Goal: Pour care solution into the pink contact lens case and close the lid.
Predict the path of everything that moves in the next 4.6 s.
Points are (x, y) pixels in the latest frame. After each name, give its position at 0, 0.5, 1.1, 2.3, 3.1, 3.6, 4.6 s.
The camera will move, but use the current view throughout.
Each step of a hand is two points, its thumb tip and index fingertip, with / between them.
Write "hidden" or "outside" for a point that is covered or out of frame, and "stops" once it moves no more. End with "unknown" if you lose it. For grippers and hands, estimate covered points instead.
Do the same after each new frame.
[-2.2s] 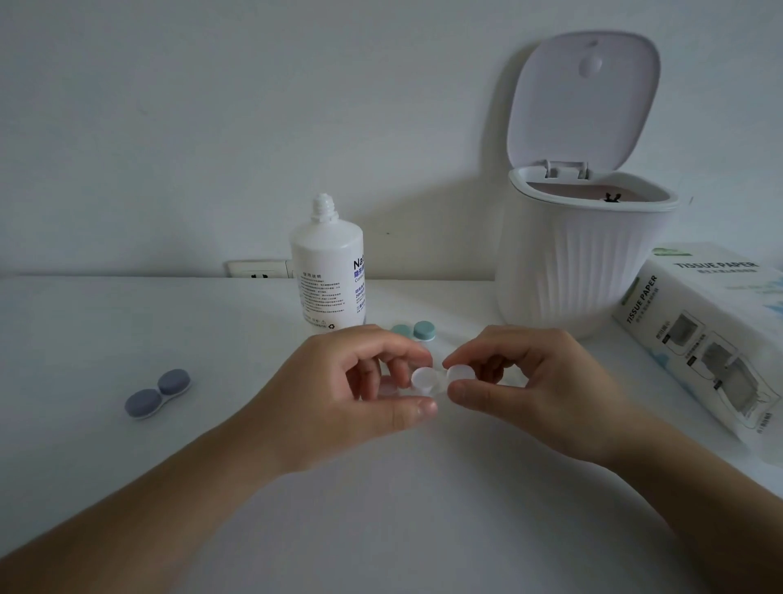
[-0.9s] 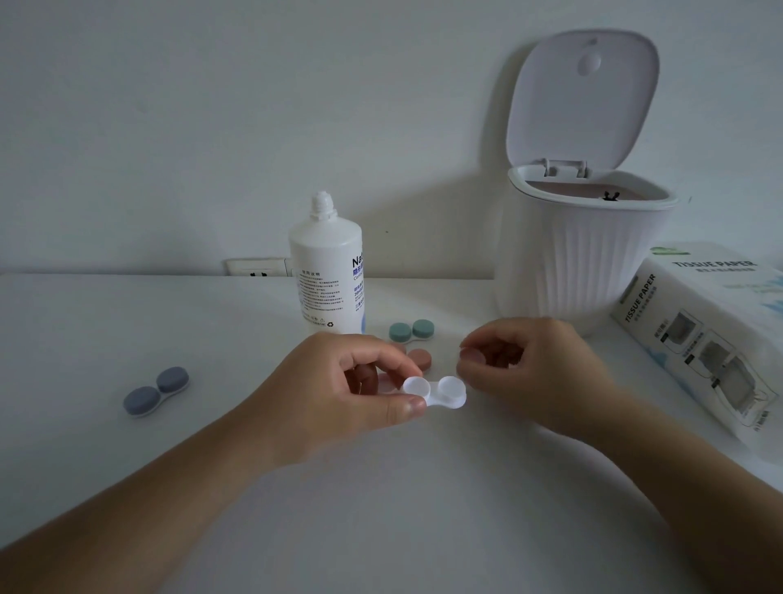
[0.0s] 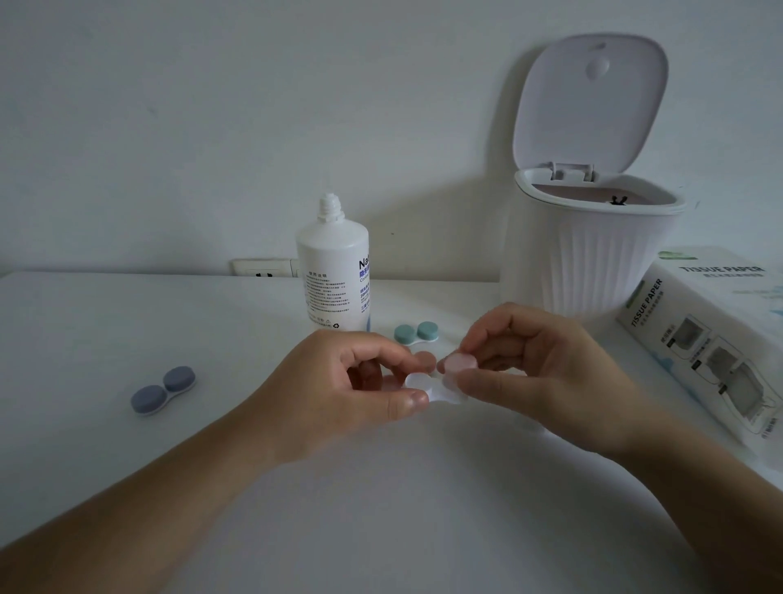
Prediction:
pink lens case lid: (460, 364) (456, 382) (456, 390) (455, 386) (463, 382) (466, 380) (458, 381)
pink lens case lid: (390, 383) (390, 383) (390, 383) (390, 383) (391, 381) (401, 380) (424, 376)
left hand: (428, 405)/(431, 374) (422, 399)/(426, 375) (427, 408)/(425, 386) (425, 405)/(421, 390) (405, 385)/(416, 359) (399, 361)/(420, 354) (430, 395)/(425, 368)
right hand: (463, 381)/(466, 354) (445, 407)/(444, 380) (451, 434)/(446, 379) (451, 409)/(443, 384) (452, 404)/(452, 378) (457, 402)/(456, 378) (448, 405)/(447, 381)

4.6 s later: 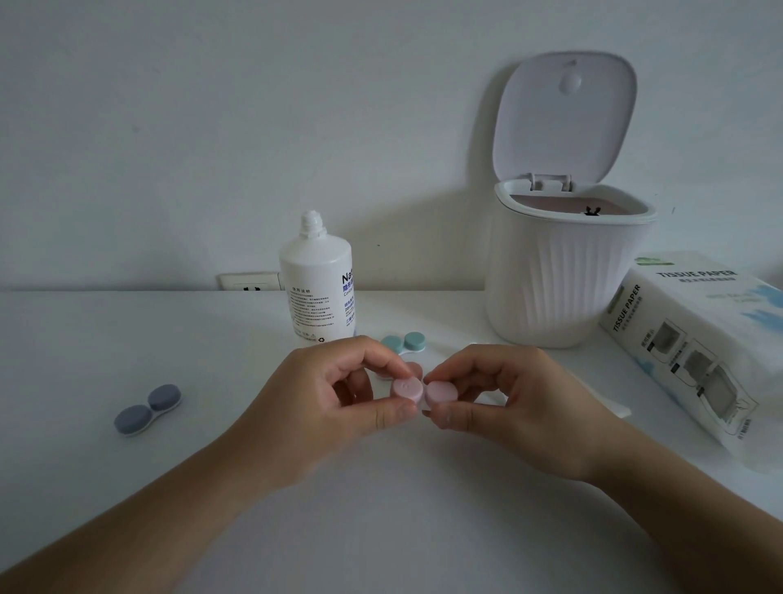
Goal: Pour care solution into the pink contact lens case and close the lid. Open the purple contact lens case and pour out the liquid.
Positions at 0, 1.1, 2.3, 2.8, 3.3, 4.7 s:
pink lens case lid: (442, 392) (440, 390) (440, 393) (440, 391) (434, 402) (426, 397)
pink lens case lid: (407, 388) (405, 388) (405, 398) (405, 395) (399, 403) (399, 400)
white base of the purple lens case: (150, 414) (150, 414) (150, 414) (150, 414) (150, 414) (125, 423)
purple lens case lid: (164, 396) (164, 396) (164, 396) (164, 396) (164, 396) (140, 405)
purple lens case lid: (132, 419) (132, 419) (132, 419) (132, 419) (132, 419) (104, 427)
left hand: (413, 408)/(408, 380) (411, 411)/(389, 385) (411, 413)/(419, 403) (406, 410)/(403, 399) (413, 429)/(409, 410) (148, 409)/(128, 392)
right hand: (432, 416)/(431, 392) (431, 416)/(427, 389) (432, 417)/(423, 389) (432, 416)/(424, 389) (428, 429)/(422, 396) (421, 420)/(429, 413)

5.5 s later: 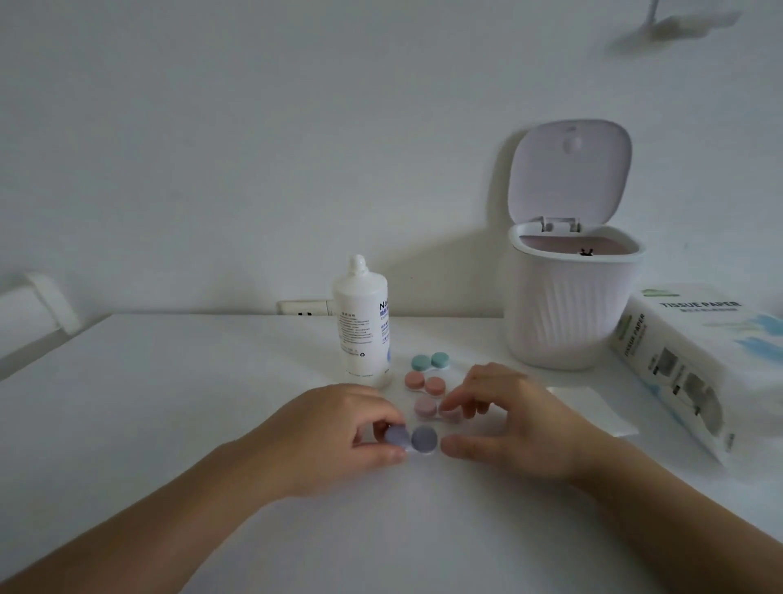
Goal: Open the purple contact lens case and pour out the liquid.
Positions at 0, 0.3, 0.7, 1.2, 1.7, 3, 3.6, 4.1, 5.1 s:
white base of the purple lens case: (410, 442) (440, 423) (428, 437) (425, 444) (423, 444) (427, 445) (430, 444) stops
purple lens case lid: (423, 438) (454, 422) (448, 436) (445, 444) (445, 444) (451, 446) (487, 398) (491, 409) hidden
purple lens case lid: (396, 436) (427, 418) (416, 431) (412, 437) (410, 439) (415, 440) stops
left hand: (403, 453)/(401, 433) (439, 440)/(448, 418) (437, 459)/(426, 442) (433, 462)/(426, 447) (432, 469)/(429, 445) (435, 474)/(428, 449) (436, 471)/(431, 448) (437, 470)/(433, 447) (442, 466)/(439, 449)
right hand: (441, 450)/(443, 418) (452, 441)/(457, 419) (444, 453)/(456, 440) (447, 463)/(458, 449) (441, 459)/(451, 445) (450, 466)/(443, 451) (479, 413)/(486, 397) (483, 415)/(466, 377) (454, 466)/(458, 453)

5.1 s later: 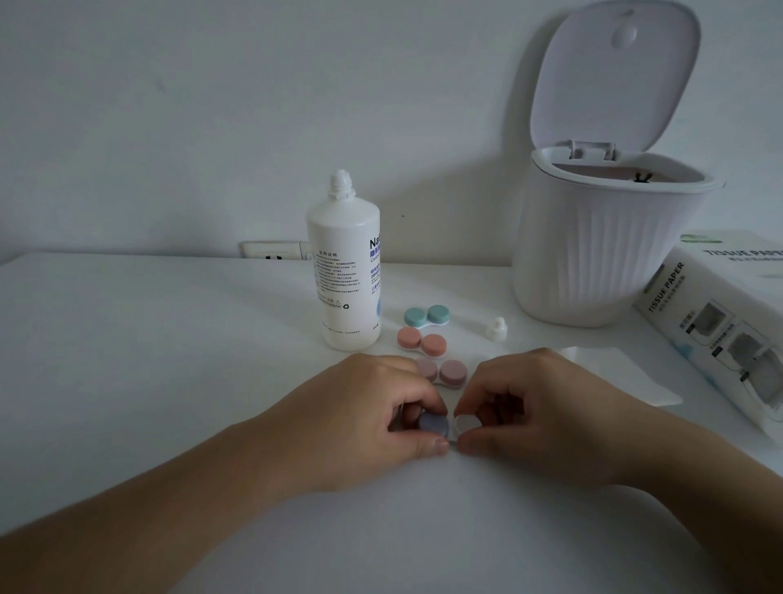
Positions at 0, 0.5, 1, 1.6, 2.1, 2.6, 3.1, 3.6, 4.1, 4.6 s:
white base of the purple lens case: (451, 429) (453, 427) (454, 425) (453, 428) (453, 427) (453, 429) (451, 431) (455, 432) (457, 423) (458, 410)
purple lens case lid: (433, 424) (433, 423) (434, 419) (434, 423) (435, 421) (435, 423) (425, 383) (394, 392) (383, 388) (383, 388)
left hand: (449, 445)/(443, 422) (451, 434)/(434, 427) (461, 440)/(432, 424) (441, 445)/(450, 411) (452, 444)/(453, 398) (447, 455)/(467, 397) (442, 391)/(458, 382) (405, 414)/(402, 383) (436, 445)/(439, 390) (437, 434)/(446, 403)
right hand: (463, 445)/(468, 429) (461, 438)/(466, 424) (457, 440)/(468, 422) (461, 440)/(469, 425) (461, 442)/(469, 427) (460, 445)/(472, 427) (465, 445)/(473, 429) (467, 442)/(467, 423) (470, 438)/(465, 413) (473, 432)/(471, 408)

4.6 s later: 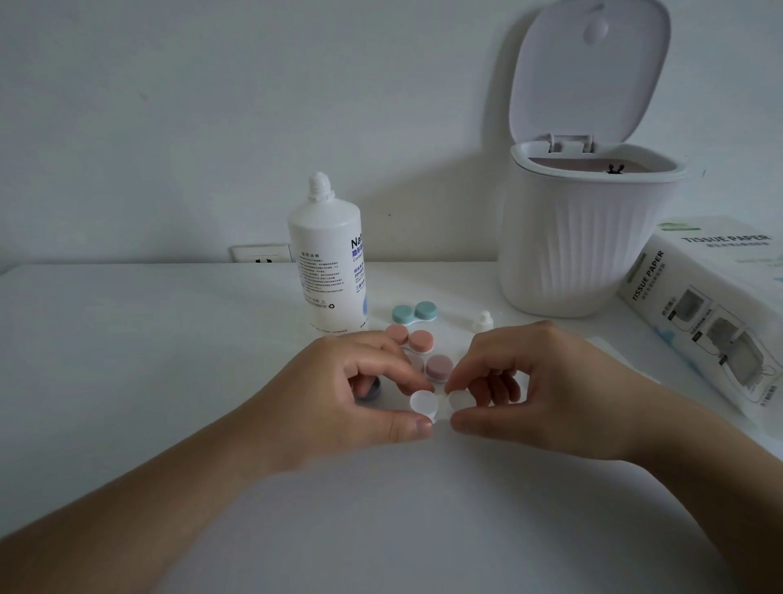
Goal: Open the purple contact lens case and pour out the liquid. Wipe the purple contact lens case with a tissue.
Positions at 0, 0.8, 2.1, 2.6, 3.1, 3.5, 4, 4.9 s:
white base of the purple lens case: (442, 403) (430, 375) (549, 124) (563, 148) (590, 134) (582, 142) (570, 116) (474, 292)
white tissue: (613, 354) (613, 354) (613, 354) (613, 354) (613, 354) (613, 354) (696, 346) (561, 231)
left hand: (422, 427)/(430, 396) (414, 400)/(417, 385) (534, 140)/(541, 114) (557, 132)/(539, 152) (548, 97)/(560, 131) (539, 111)/(551, 144) (551, 113)/(563, 112) (453, 311)/(463, 279)
right hand: (456, 424)/(454, 400) (551, 365)/(555, 353) (579, 363)/(574, 351) (585, 359)/(590, 353) (585, 359)/(587, 357) (582, 357)/(586, 361) (578, 349)/(589, 359) (507, 259)/(492, 259)

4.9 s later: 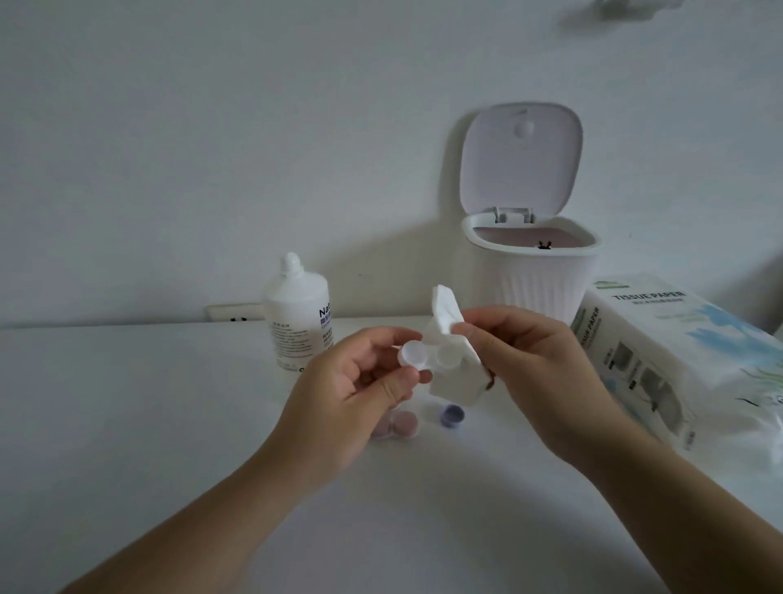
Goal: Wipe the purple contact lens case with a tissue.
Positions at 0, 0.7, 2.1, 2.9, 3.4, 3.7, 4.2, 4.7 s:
white base of the purple lens case: (431, 356) (431, 385) (418, 385) (416, 380) (436, 398) (419, 415) (431, 386) (424, 383)
white tissue: (456, 353) (446, 378) (464, 344) (443, 394) (449, 383) (442, 433) (453, 364) (519, 382)
left hand: (413, 374)/(421, 345) (442, 412)/(418, 387) (404, 384)/(424, 352) (409, 394)/(418, 361) (448, 424)/(418, 398) (416, 431)/(420, 409) (434, 420)/(418, 393) (415, 395)/(415, 378)
right hand: (458, 328)/(445, 328) (444, 360)/(435, 397) (478, 339)/(453, 338) (436, 381)/(428, 412) (445, 371)/(436, 411) (427, 416)/(434, 453) (458, 356)/(448, 357) (530, 369)/(519, 382)

